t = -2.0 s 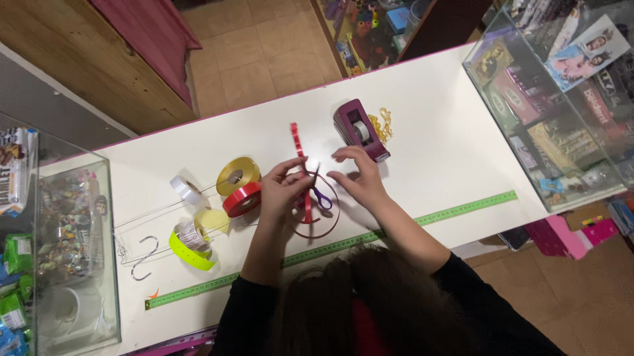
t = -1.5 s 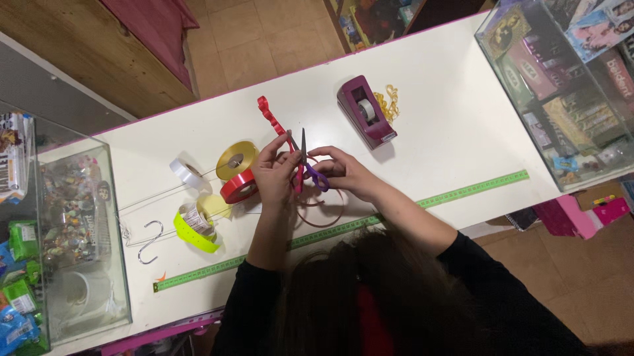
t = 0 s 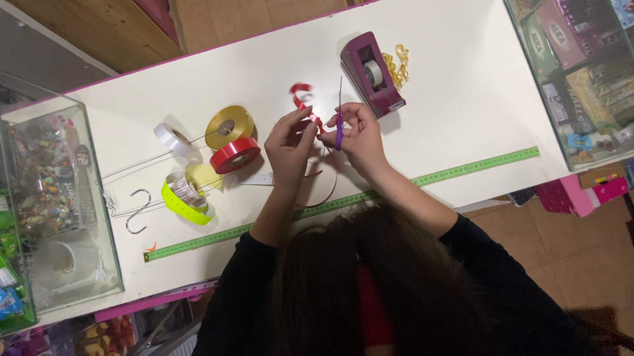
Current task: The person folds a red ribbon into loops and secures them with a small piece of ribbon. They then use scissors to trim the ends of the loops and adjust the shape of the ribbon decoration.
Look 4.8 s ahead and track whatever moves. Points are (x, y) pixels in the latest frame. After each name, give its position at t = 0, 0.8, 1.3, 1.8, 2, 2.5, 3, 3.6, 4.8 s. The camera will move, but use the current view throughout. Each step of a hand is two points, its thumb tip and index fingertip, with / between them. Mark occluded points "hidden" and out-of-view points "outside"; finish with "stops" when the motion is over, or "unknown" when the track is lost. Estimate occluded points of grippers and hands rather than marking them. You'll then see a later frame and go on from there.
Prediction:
red ribbon strip with curled end: (311, 116) (241, 101) (256, 104) (259, 105) (258, 105) (259, 105) (269, 106) (270, 106) (265, 107)
purple and pink scissors: (339, 117) (312, 139) (303, 147) (304, 146) (304, 146) (304, 144) (308, 143) stops
left hand: (314, 123)/(308, 110) (271, 116)/(238, 101) (285, 120)/(255, 102) (288, 121)/(257, 103) (288, 121)/(258, 104) (289, 121)/(258, 103) (296, 124)/(266, 104) (297, 124)/(267, 103) (294, 123)/(262, 105)
right hand: (322, 135)/(338, 110) (307, 155)/(306, 144) (304, 169)/(303, 156) (305, 166)/(305, 156) (304, 167)/(305, 158) (305, 168)/(306, 159) (307, 168)/(309, 157) (304, 173)/(310, 161) (302, 175)/(307, 162)

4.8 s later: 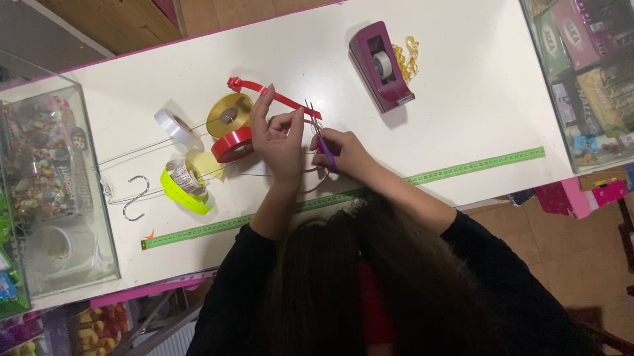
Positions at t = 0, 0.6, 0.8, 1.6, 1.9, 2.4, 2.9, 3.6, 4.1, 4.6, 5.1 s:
red ribbon strip with curled end: (271, 94) (280, 96) (277, 95) (278, 96) (283, 96) (283, 96) (284, 95) (288, 87) (285, 84) (304, 82) (313, 96)
purple and pink scissors: (319, 135) (321, 133) (320, 133) (321, 132) (321, 131) (323, 131) (323, 129) (333, 127) (327, 137) (352, 110) (348, 113)
left hand: (300, 111)/(268, 91) (307, 115)/(276, 93) (305, 114)/(274, 92) (306, 115)/(275, 93) (309, 115)/(280, 93) (310, 116)/(281, 93) (311, 116)/(283, 94) (308, 117)/(287, 83) (306, 119)/(286, 80) (327, 132)/(306, 85) (323, 121)/(314, 97)
right hand: (307, 166)/(311, 152) (306, 160)/(312, 146) (304, 163)/(309, 150) (304, 161)/(311, 151) (306, 158)/(312, 148) (309, 155)/(314, 144) (311, 152)/(316, 144) (318, 154)/(323, 148) (315, 164)/(322, 156) (325, 126)/(330, 114) (326, 133)/(334, 116)

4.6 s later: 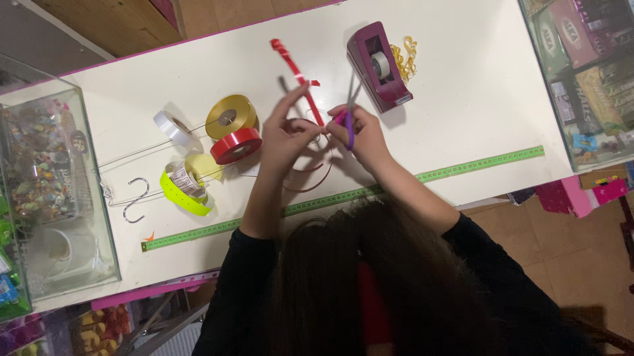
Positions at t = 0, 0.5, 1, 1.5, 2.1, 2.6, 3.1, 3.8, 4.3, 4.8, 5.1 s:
red ribbon strip with curled end: (302, 82) (311, 96) (291, 87) (246, 81) (259, 82) (258, 82) (256, 82) (256, 82) (254, 81) (263, 81) (268, 82)
purple and pink scissors: (350, 110) (346, 113) (344, 112) (325, 137) stops
left hand: (325, 132)/(303, 85) (321, 121)/(312, 97) (309, 115)/(288, 83) (278, 104)/(242, 82) (285, 106)/(253, 82) (284, 105)/(251, 83) (283, 105)/(250, 82) (282, 104)/(249, 82) (280, 105)/(248, 83) (286, 106)/(256, 81) (289, 107)/(262, 81)
right hand: (323, 126)/(329, 114) (324, 133)/(332, 116) (321, 132)/(330, 121) (319, 165)/(321, 154) stops

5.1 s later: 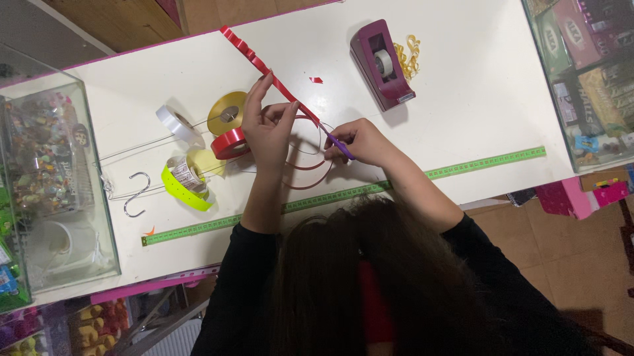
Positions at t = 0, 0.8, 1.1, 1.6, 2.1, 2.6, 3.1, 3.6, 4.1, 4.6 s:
red ribbon strip with curled end: (271, 78) (270, 79) (275, 80) (278, 81) (279, 81) (275, 87) (284, 89) (288, 91) (289, 90) (294, 93)
left hand: (293, 103)/(265, 77) (288, 103)/(265, 79) (294, 104)/(270, 79) (296, 105)/(272, 80) (290, 103)/(274, 80) (286, 99)/(272, 85) (295, 102)/(281, 86) (298, 103)/(283, 87) (293, 102)/(287, 87) (291, 105)/(291, 92)

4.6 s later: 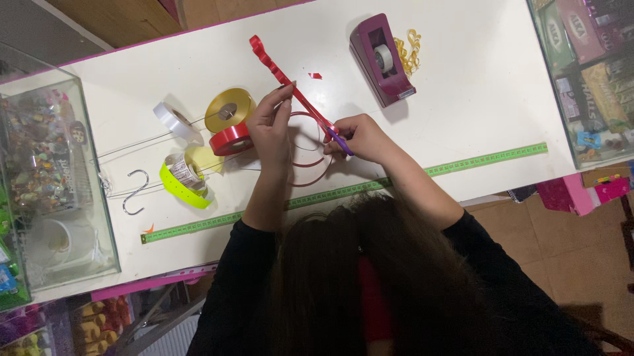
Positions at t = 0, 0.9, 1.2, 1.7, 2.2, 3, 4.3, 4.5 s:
red ribbon strip with curled end: (293, 89) (303, 91) (304, 93) (298, 93) (303, 94) (306, 97) stops

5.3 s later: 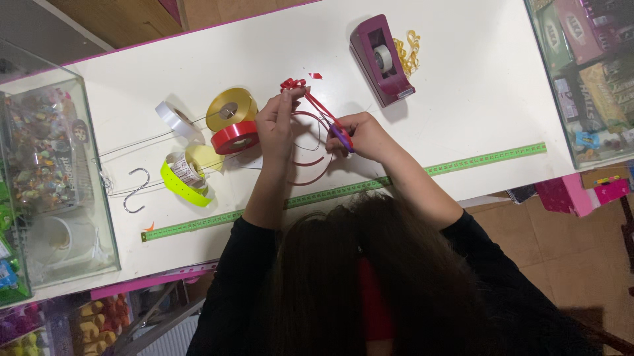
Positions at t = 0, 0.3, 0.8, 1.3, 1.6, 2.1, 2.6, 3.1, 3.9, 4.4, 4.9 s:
red ribbon strip with curled end: (309, 97) (308, 99) (293, 109) (313, 113) (304, 117) (314, 113) (323, 116) (331, 117) (327, 131) stops
purple and pink scissors: (332, 128) (331, 129) (346, 108) (328, 126) (318, 119) (353, 107) (353, 104) (347, 110) (345, 126) (358, 110) (352, 116)
left hand: (286, 93)/(303, 89) (289, 91)/(301, 88) (299, 99)/(300, 92) (321, 111)/(317, 110) (309, 108)/(308, 110) (312, 107)/(313, 103) (288, 94)/(327, 101) (328, 114)/(335, 116) (332, 131)/(333, 130) (336, 130)/(343, 121) (337, 123)/(339, 112)
right hand: (321, 149)/(327, 142) (320, 152)/(326, 145) (325, 143)/(344, 83) (337, 149)/(330, 102) (347, 116)/(343, 105) (347, 110)/(361, 91) (335, 118)/(341, 109) (334, 125)/(341, 127) (333, 130)/(345, 140) (338, 127)/(347, 126) (336, 127)/(347, 131)

